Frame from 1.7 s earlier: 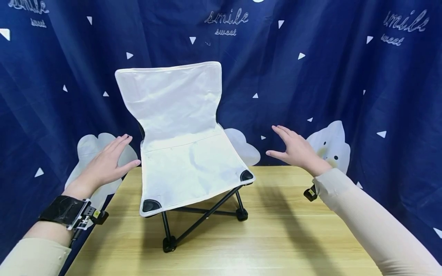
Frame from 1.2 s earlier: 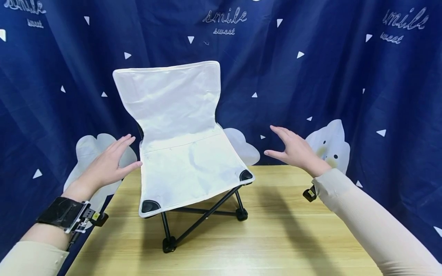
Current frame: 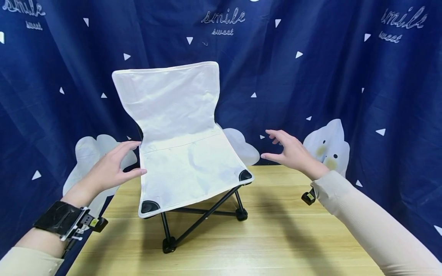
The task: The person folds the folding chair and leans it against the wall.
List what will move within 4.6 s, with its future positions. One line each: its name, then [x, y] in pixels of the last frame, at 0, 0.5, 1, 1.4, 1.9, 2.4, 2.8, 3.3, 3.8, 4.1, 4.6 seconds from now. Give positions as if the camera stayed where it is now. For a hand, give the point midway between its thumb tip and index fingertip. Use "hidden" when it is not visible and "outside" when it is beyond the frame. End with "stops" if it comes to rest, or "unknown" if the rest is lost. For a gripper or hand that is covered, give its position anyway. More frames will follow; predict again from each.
left hand: [140, 158] [142, 162] [145, 168] [146, 173] [149, 179] [152, 183] [155, 186] [157, 192] [156, 201] [157, 206] [158, 214]
right hand: [264, 145] [260, 148] [256, 153] [253, 158] [249, 164] [246, 169] [244, 173] [243, 176] [243, 181] stops

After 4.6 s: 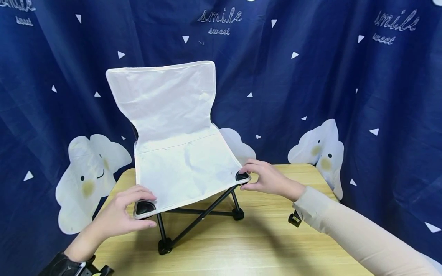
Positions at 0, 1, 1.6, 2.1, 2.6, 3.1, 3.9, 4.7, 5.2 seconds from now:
left hand: [154, 215] [151, 217] [150, 215] [149, 214] [144, 213] [145, 209] [146, 205] [150, 199] [153, 197]

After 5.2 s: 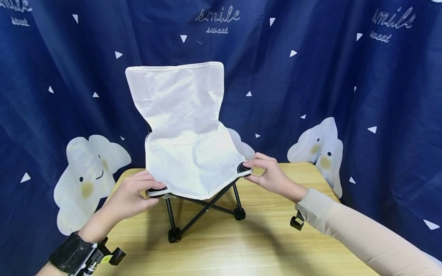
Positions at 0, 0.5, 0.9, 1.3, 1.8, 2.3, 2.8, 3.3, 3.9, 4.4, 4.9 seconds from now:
left hand: [159, 193] [162, 189] [164, 186] [166, 182] [168, 178] [170, 180] [164, 180] [159, 182] [160, 181] [161, 178] [167, 172]
right hand: [243, 173] [243, 170] [242, 168] [240, 166] [238, 164] [240, 165] [241, 166] [242, 166] [242, 166] [240, 165] [239, 162]

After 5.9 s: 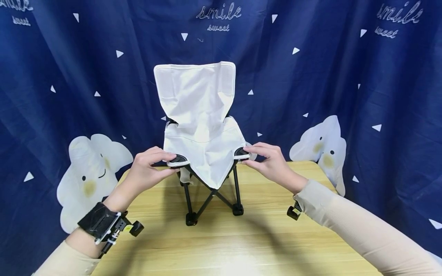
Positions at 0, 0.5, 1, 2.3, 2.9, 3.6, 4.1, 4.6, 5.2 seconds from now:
white folding chair: [202, 136] [203, 137] [205, 136] [209, 135] [210, 136] [213, 136] [216, 136] [218, 135] [221, 135]
left hand: [175, 165] [176, 163] [179, 160] [185, 155] [188, 154] [192, 153] [196, 151] [200, 149] [204, 147]
right hand: [243, 157] [242, 156] [242, 154] [242, 152] [242, 152] [242, 151] stops

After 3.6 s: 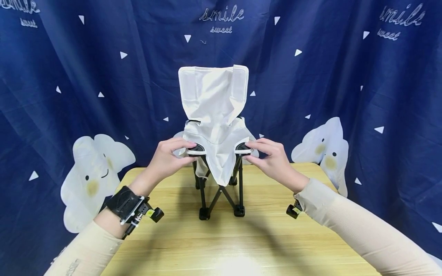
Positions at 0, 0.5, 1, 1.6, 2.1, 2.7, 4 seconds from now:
white folding chair: [215, 136] [218, 137] [221, 136] [223, 135] [225, 135] [227, 136] [231, 136]
left hand: [194, 153] [199, 151] [203, 149] [207, 147] [210, 146] [214, 146] [220, 145]

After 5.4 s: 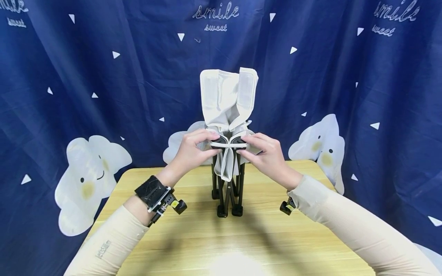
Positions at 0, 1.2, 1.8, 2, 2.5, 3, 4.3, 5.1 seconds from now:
left hand: [219, 144] [217, 145] [216, 145] [213, 145] [206, 144] [200, 147] [191, 153] [188, 158]
right hand: [239, 145] [239, 144] [241, 144] [242, 143] [246, 143] [250, 144] [259, 145] [262, 148]

